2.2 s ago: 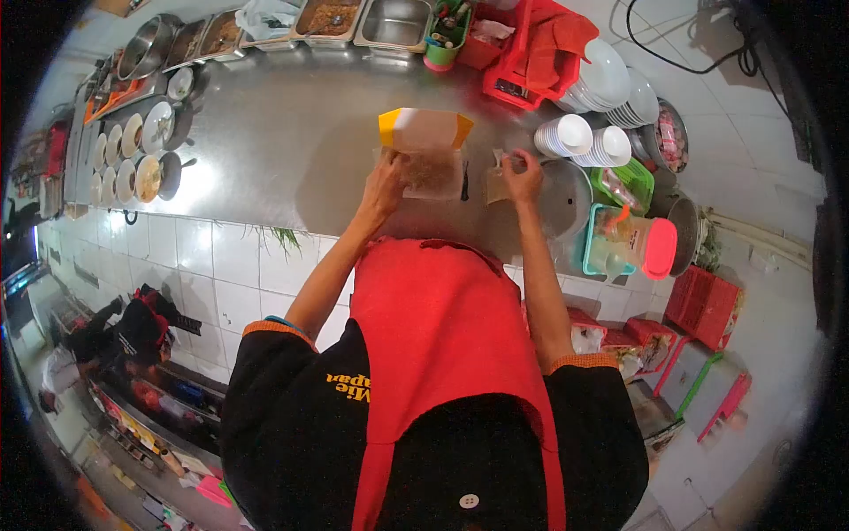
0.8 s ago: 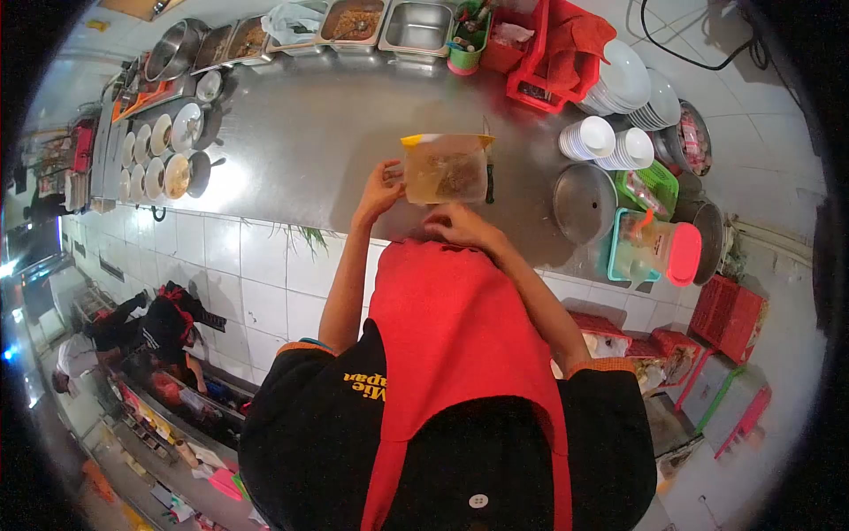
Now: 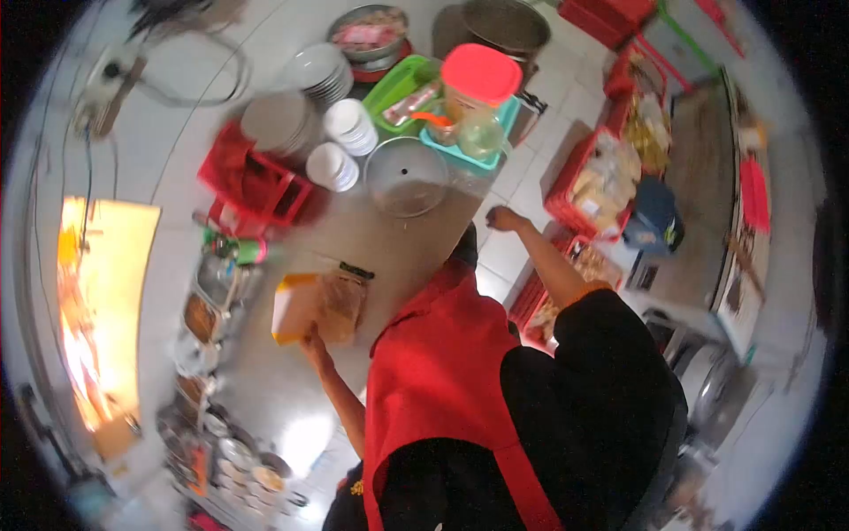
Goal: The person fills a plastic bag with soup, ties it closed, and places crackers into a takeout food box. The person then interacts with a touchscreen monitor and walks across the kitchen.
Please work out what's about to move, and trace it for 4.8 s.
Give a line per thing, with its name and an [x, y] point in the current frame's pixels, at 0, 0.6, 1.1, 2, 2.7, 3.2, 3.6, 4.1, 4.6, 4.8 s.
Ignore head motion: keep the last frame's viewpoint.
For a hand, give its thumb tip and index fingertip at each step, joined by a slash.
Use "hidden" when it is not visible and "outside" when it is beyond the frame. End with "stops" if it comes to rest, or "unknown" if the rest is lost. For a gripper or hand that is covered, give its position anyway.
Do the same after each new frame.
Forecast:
small red sauce packets: hidden hidden hidden hidden hidden hidden [463, 315] [460, 399] [475, 365] [460, 348]
left hand: [313, 322]/[307, 317] [315, 327]/[311, 322] [326, 330]/[322, 326] [324, 376]/[336, 369] [364, 377]/[378, 375] [450, 304]/[460, 296] [456, 312]/[458, 293] [453, 410]/[449, 398] [459, 367]/[461, 360] [450, 351]/[453, 345]
right hand: [486, 226]/[489, 223] [475, 175]/[478, 168] [476, 168]/[479, 164] [479, 166]/[480, 164] [470, 177]/[468, 177] [483, 194]/[478, 200] [467, 321]/[456, 315] [428, 335]/[422, 329] [415, 332]/[395, 324] [405, 330]/[392, 322]

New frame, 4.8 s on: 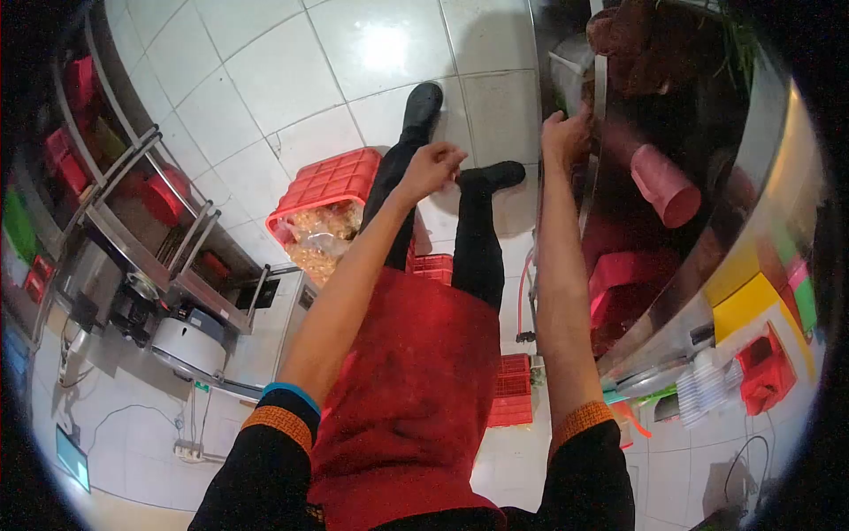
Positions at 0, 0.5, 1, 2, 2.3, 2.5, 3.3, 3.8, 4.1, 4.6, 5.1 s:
yellow and white takeout box: [753, 303] [753, 303] [753, 303] [753, 303] [753, 303] [753, 303] [745, 333] hidden hidden hidden hidden
small red sauce packets: [451, 173] [497, 123] [495, 126] hidden hidden hidden [696, 442] hidden hidden hidden hidden
gray bucket of crackers: [569, 77] [545, 102] [545, 102] hidden hidden hidden hidden hidden hidden hidden hidden
yellow fried crackers: hidden [551, 94] [543, 84] [696, 389] [750, 337] [750, 337] [736, 345] hidden hidden hidden hidden
left hand: [464, 154]/[463, 159] [515, 126]/[500, 128] [511, 126]/[498, 129] [542, 104]/[534, 101] [427, 151]/[412, 156] [421, 220]/[413, 220] [722, 451]/[716, 436] unknown
right hand: [556, 109]/[583, 107] [520, 142]/[526, 131] [528, 90]/[537, 91] [679, 404]/[681, 399] [710, 388]/[708, 380] [718, 381]/[719, 373] [736, 357]/[731, 348] unknown

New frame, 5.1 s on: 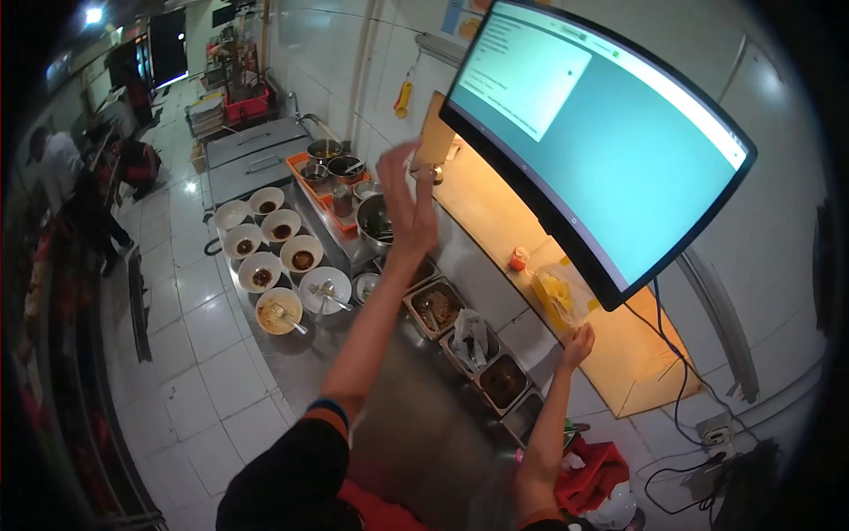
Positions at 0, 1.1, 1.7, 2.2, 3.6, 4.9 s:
left hand: [429, 168]/[421, 146] [447, 191]/[443, 165] [446, 177]/[447, 158] [433, 68]/[434, 43] unknown
right hand: [587, 327]/[584, 324] [445, 479]/[443, 476] [434, 475]/[433, 471] [427, 480]/[428, 475] [382, 507]/[384, 503] unknown

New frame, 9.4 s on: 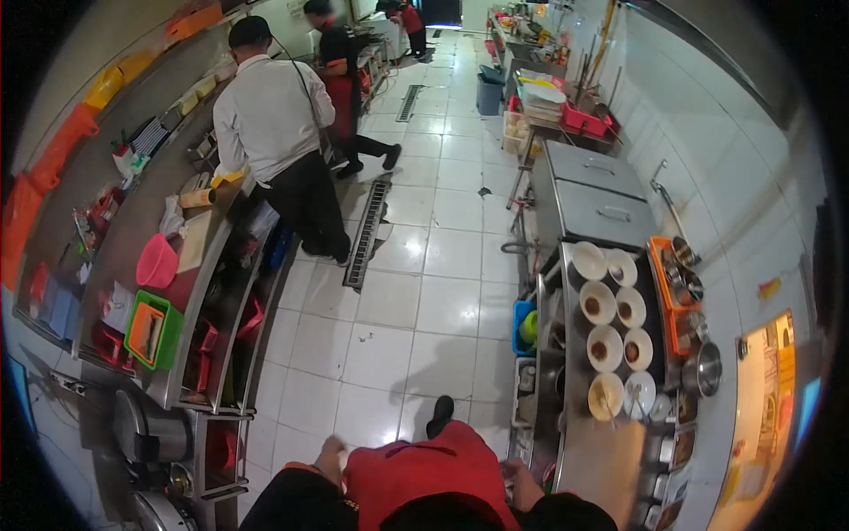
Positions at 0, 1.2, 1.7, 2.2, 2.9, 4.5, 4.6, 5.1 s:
translucent plastic pitcher: hidden hidden hidden hidden hidden [530, 27] [530, 27] [519, 10]
left hand: [350, 437]/[347, 440] [414, 158]/[414, 162] [424, 161]/[423, 169] [440, 70]/[439, 74] [433, 79]/[434, 82] [447, 27]/[446, 29] [454, 20]/[453, 21] [458, 32]/[457, 34]
right hand: [497, 461]/[492, 466] [516, 228]/[511, 233] [477, 128]/[476, 129] [500, 111]/[498, 116] [475, 59]/[475, 61] [526, 31]/[527, 33] [525, 26]/[527, 29] [516, 7]/[517, 8]

